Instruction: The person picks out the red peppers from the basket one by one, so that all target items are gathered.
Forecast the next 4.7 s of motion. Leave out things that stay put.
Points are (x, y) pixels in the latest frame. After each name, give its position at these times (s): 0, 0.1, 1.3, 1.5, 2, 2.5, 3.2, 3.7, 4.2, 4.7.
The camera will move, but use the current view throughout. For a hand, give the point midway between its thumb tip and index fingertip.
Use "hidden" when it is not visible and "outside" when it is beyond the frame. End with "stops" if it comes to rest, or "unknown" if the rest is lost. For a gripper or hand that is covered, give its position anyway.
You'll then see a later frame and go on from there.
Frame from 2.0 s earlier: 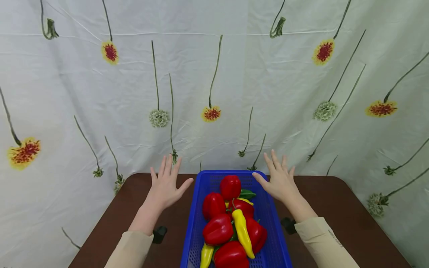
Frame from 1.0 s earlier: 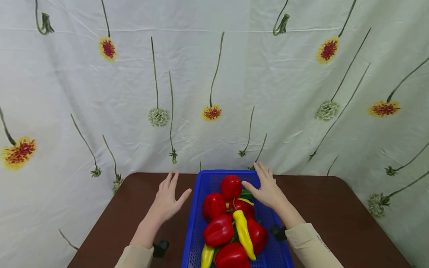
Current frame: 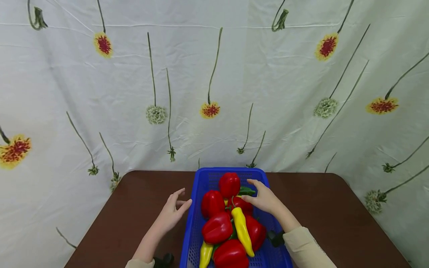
red bell pepper: (241, 205) (241, 205) (240, 205) (240, 205) (240, 205) (243, 197) (281, 176) (291, 192) (290, 201) (290, 202)
left hand: (180, 194) (181, 197) (185, 204) stops
right hand: (236, 188) (235, 191) (233, 205) (232, 206) (233, 206) (237, 194) (277, 175) (288, 192) (287, 202) (287, 202)

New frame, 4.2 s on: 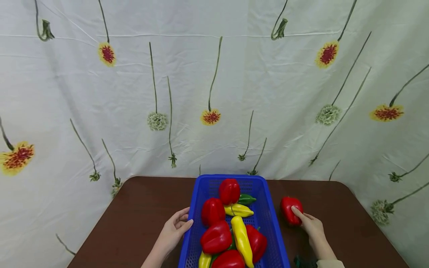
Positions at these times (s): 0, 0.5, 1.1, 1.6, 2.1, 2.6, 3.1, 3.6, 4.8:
red bell pepper: (229, 191) (229, 191) (229, 191) (229, 191) (229, 191) (229, 191) (229, 191) (229, 191) (241, 182)
right hand: (289, 210) (290, 211) (294, 209) (294, 187) (264, 177) (238, 178) (227, 181) (223, 188) (236, 179)

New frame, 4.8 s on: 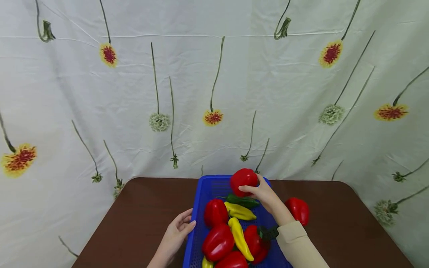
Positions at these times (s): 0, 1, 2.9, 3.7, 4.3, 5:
red bell pepper: (244, 182) (307, 183) (319, 214) stops
right hand: (238, 180) (302, 183) (318, 210) (316, 211) (321, 200) (271, 182)

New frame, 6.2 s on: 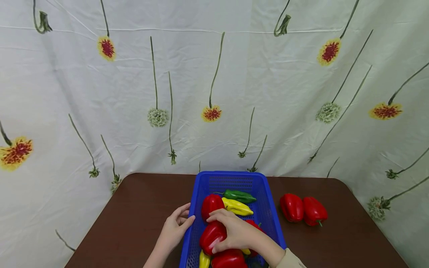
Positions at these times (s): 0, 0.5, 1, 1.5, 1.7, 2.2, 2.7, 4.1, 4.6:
red bell pepper: (213, 237) (213, 239) (210, 233) (223, 209) (237, 199) (277, 189) (300, 210) (302, 232) (302, 234)
right hand: (200, 234) (202, 240) (199, 232) (216, 203) (231, 192) (274, 184) (298, 203) (300, 227) (300, 227)

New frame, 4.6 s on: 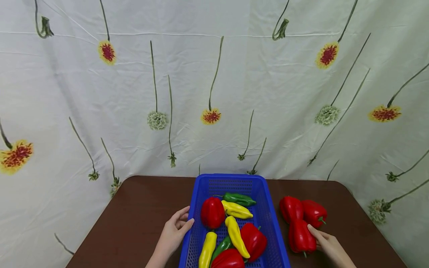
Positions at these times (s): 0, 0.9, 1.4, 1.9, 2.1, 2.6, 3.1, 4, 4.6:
right hand: (300, 230) (297, 206) (262, 189) (230, 189) (221, 190) (209, 194) (206, 205) (205, 210) (206, 201)

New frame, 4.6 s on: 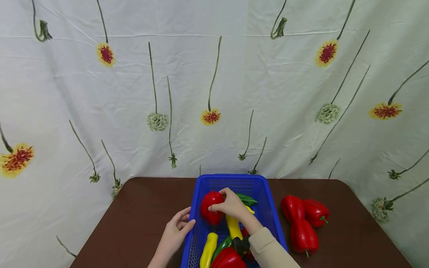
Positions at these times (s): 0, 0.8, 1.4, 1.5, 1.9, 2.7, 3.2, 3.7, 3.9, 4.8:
red bell pepper: (212, 208) (254, 185) (298, 195) (306, 197) (328, 212) (333, 240) (330, 239) stops
right hand: (206, 201) (250, 177) (296, 185) (303, 187) (323, 202) (323, 229) (323, 228) (323, 228) (323, 227) (309, 195)

